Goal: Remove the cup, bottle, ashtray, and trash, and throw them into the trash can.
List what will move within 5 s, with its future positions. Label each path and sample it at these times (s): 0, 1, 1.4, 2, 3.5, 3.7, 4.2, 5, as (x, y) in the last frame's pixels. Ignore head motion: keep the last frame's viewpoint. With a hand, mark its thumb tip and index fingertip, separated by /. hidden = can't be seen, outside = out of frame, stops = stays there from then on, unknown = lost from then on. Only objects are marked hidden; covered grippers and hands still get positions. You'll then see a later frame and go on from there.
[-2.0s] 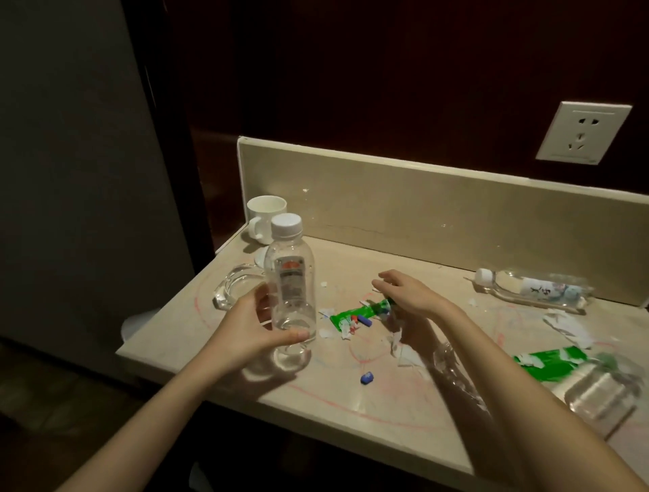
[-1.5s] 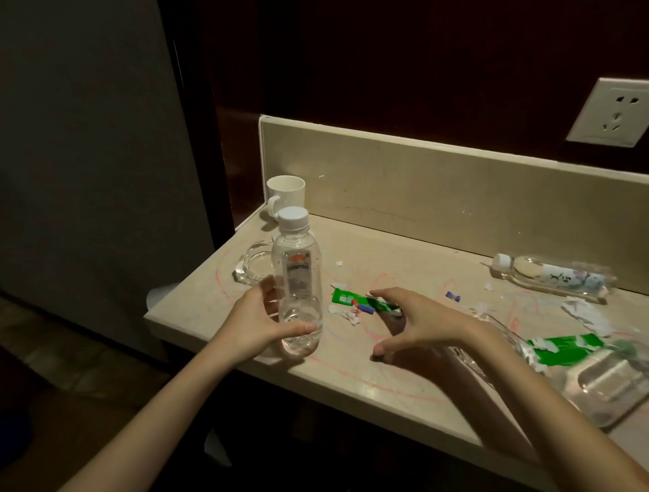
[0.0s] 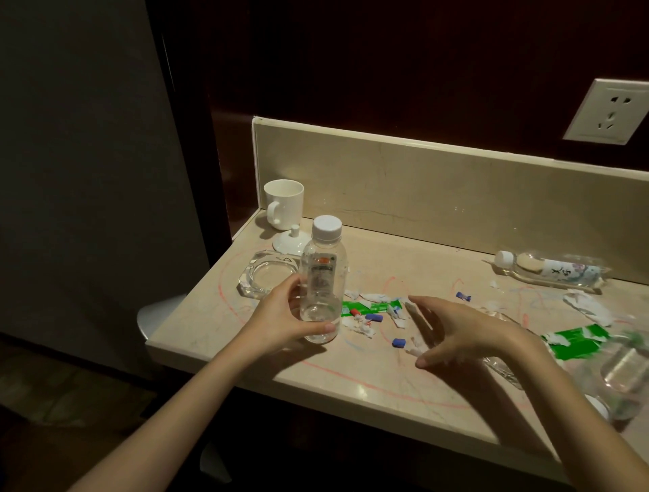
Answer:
empty clear bottle with orange-marked label: (323, 279) (322, 279) (317, 279) (242, 291) outside outside outside hidden
narrow green wrapper with blue bits: (369, 307) (362, 306) (364, 302) (352, 288) outside outside outside hidden
left hand: (334, 329)/(319, 282) (337, 328)/(320, 281) (337, 330)/(312, 284) (261, 353)/(236, 301) outside outside outside outside/(64, 468)
right hand: (412, 358)/(405, 291) (366, 308)/(364, 298) (378, 303)/(373, 293) (364, 297)/(364, 289) outside outside outside outside/(105, 453)

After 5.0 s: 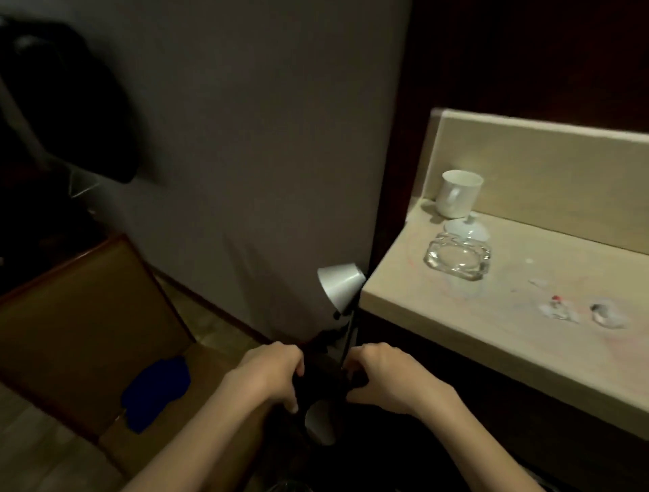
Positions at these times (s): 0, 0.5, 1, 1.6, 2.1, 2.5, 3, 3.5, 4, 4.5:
clear glass ashtray: outside outside outside outside outside outside outside (621, 233) (540, 231) (544, 229)
left hand: (304, 403)/(310, 364) (527, 365)/(530, 328) outside outside outside outside outside (590, 225)/(598, 221) (515, 223)/(514, 227) (527, 220)/(529, 219)
right hand: (352, 389)/(348, 359) (578, 371)/(562, 332) outside outside outside outside outside (634, 231)/(638, 254) (553, 233)/(558, 247) (556, 232)/(561, 241)

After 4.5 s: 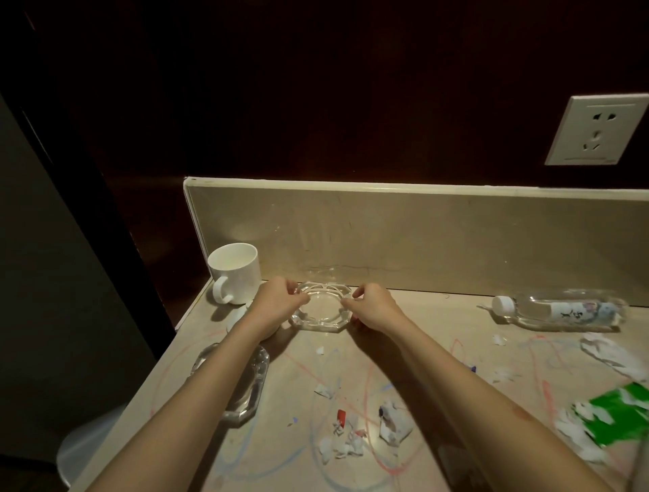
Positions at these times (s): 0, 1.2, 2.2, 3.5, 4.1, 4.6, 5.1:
water bottle with blue-white label: (561, 310) (550, 310) (533, 277) (582, 300) (561, 295) (490, 276) (376, 247)
water bottle with blue-white label: outside outside outside outside outside (610, 293) (428, 252)
left hand: (307, 296)/(309, 296) (527, 346)/(518, 328) (549, 316)/(513, 277) (605, 340)/(565, 301) (589, 336)/(541, 291) (514, 313)/(479, 276) (397, 273)/(369, 242)
right hand: (343, 299)/(350, 307) (560, 325)/(553, 287) (524, 287)/(516, 259) outside/(648, 397) outside/(640, 315) (608, 312)/(584, 286) (407, 267)/(419, 247)

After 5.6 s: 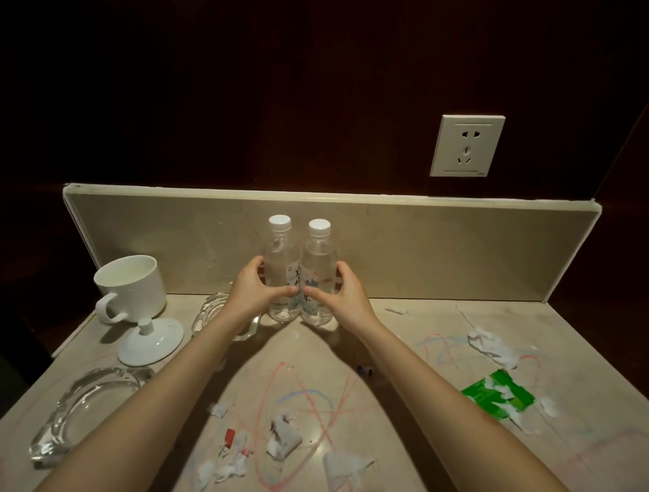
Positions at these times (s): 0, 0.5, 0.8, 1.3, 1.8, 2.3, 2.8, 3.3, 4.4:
green wrapper with white paper scraps: (497, 396) (497, 396) (497, 396) (497, 396) (497, 396) (446, 409) (379, 443) (359, 441) (297, 470)
left hand: (300, 290)/(277, 263) (276, 311)/(259, 283) (268, 336)/(259, 312) (269, 335)/(271, 315) (303, 339)/(307, 319) (326, 356)/(332, 336) (317, 371)/(326, 361) (243, 364)/(250, 348) (213, 371)/(235, 366)
right hand: (303, 288)/(320, 267) (401, 278)/(388, 291) (379, 281)/(364, 295) (361, 324)/(341, 346) (479, 298)/(449, 308) (466, 339)/(442, 346) (412, 351)/(391, 354) (364, 343)/(350, 345) (276, 354)/(261, 360)

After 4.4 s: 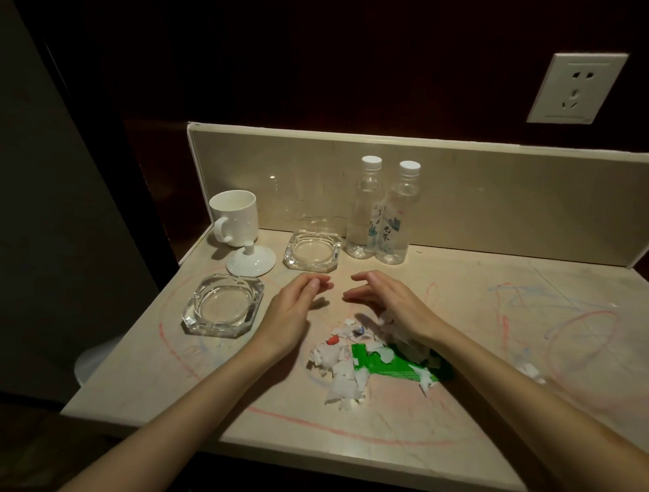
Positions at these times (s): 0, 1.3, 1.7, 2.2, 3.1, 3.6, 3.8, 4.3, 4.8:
green wrapper with white paper scraps: (385, 361) (445, 383) (395, 378) (406, 382) stops
left hand: (315, 280)/(332, 279) (427, 299)/(436, 301) (376, 295)/(388, 296) (405, 283)/(414, 283) (515, 286)/(507, 284) (420, 277)/(429, 283) (390, 293)/(398, 296) (360, 311)/(368, 307) (332, 314)/(337, 308)
right hand: (366, 274)/(349, 281) (482, 322)/(465, 323) (417, 309)/(402, 312) (569, 275)/(539, 282) (601, 271)/(570, 280) (491, 293)/(463, 306) (441, 299)/(417, 313) (408, 285)/(384, 297) (370, 256)/(357, 266)

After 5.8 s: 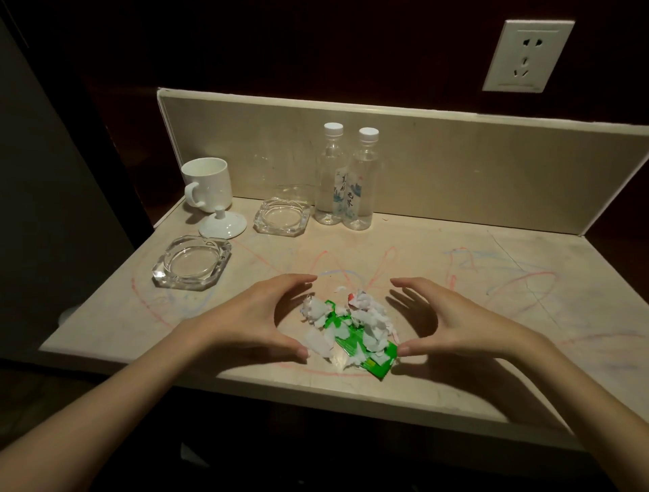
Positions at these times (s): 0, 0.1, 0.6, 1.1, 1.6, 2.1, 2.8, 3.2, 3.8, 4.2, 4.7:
green wrapper with white paper scraps: (354, 335) (354, 335) (351, 323) (359, 322) (367, 320) (367, 314) (362, 301) (361, 297) (349, 293) (341, 288) (334, 284)
left hand: (308, 353)/(316, 273) (310, 353)/(319, 274) (338, 343)/(342, 279) (353, 335)/(357, 275) (361, 314)/(351, 289) (358, 303)/(349, 287) (358, 308)/(352, 294) (355, 299)/(347, 290) (342, 298)/(343, 282) (332, 294)/(333, 278) (325, 293)/(323, 282)
right hand: (397, 351)/(388, 277) (395, 360)/(385, 279) (360, 350)/(356, 281) (347, 322)/(345, 281) (367, 314)/(369, 276) (370, 334)/(370, 291) (364, 305)/(364, 296) (359, 297)/(361, 294) (343, 296)/(349, 292) (336, 290)/(341, 286) (329, 286)/(331, 281)

